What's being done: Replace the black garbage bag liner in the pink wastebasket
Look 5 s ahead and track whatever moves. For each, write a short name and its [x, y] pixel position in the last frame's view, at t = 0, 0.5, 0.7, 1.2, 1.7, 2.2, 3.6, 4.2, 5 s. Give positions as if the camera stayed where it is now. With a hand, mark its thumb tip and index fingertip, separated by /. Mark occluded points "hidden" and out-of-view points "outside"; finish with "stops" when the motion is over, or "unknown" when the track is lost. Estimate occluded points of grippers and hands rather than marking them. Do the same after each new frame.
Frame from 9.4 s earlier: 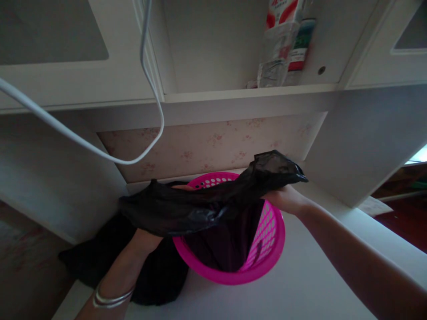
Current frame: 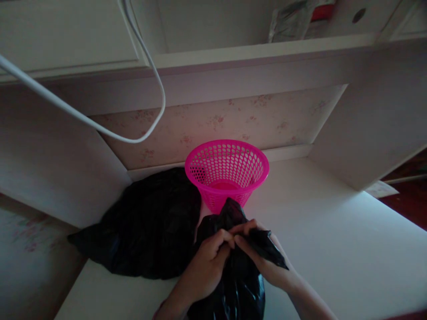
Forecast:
black garbage bag: [235, 271] [230, 273] [228, 275] [230, 282] [229, 274] [227, 275] [238, 281] [240, 282] [242, 284]
left hand: [229, 243]/[234, 248] [245, 288]/[245, 248] [242, 285]/[241, 255] [248, 290]/[250, 281] [229, 248]/[231, 252] [228, 238]/[230, 229] [241, 275]/[255, 256] [240, 266]/[251, 250] [241, 267]/[256, 253]
right hand: [236, 235]/[242, 239] [216, 279]/[209, 248] [218, 300]/[203, 235] [248, 271]/[229, 251] [264, 235]/[255, 237] [231, 257]/[232, 238] [237, 234]/[235, 234] [248, 240]/[235, 217] [245, 223]/[241, 231]

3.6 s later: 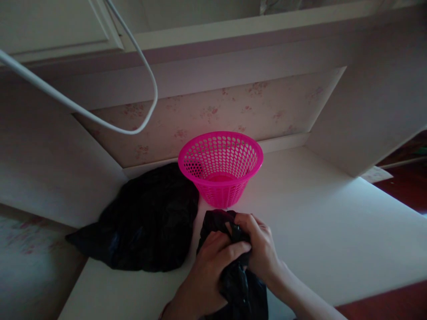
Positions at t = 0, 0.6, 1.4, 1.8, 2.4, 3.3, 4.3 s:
black garbage bag: [235, 271] [237, 273] [239, 274] [236, 249] [235, 272] [312, 228] [322, 200]
black garbage bag: [143, 222] [143, 222] [143, 222] [143, 222] [143, 222] [143, 222] [145, 231]
left hand: [238, 265]/[251, 246] [236, 257]/[247, 241] [237, 258]/[251, 243] [239, 297]/[243, 284] [245, 246]/[252, 241] [253, 277]/[255, 251] [189, 260]/[198, 245]
right hand: [233, 226]/[231, 226] [243, 232]/[230, 210] [240, 215]/[237, 223] [241, 201]/[240, 207] [240, 231]/[233, 214] [324, 191]/[311, 199] [230, 230]/[230, 223]

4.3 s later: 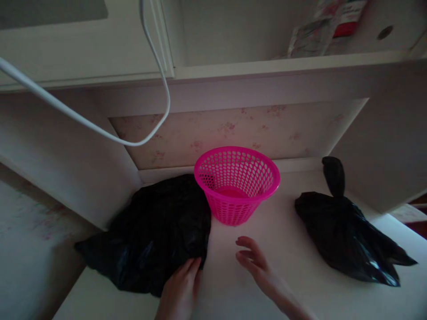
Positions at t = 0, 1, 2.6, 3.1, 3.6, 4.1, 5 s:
black garbage bag: [155, 236] [155, 265] hidden [245, 155] [242, 162] [239, 192] [256, 189]
pink plastic wastebasket: [236, 184] [236, 184] [289, 196] [263, 245] stops
left hand: [191, 276]/[201, 261] [126, 236]/[130, 241] unknown
right hand: [239, 251]/[238, 243] [189, 239]/[201, 217] [258, 212]/[254, 216] [313, 172]/[288, 165] [261, 199]/[248, 196] [286, 143]/[274, 146] [334, 168]/[331, 160]

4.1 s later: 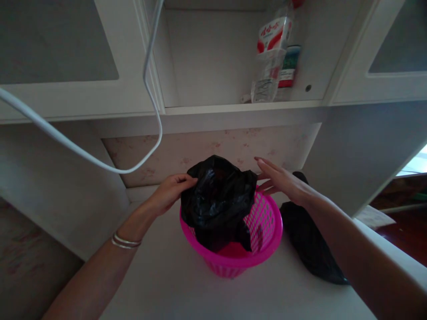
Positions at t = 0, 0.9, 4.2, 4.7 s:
black garbage bag: [218, 203] [226, 198] [226, 244] [218, 234]
left hand: [200, 179]/[195, 186] [186, 206]/[180, 193] [177, 268]/[202, 280] [224, 317]/[225, 303]
right hand: [256, 161]/[250, 162] [286, 180]/[286, 173] outside/[232, 282] outside/[232, 290]

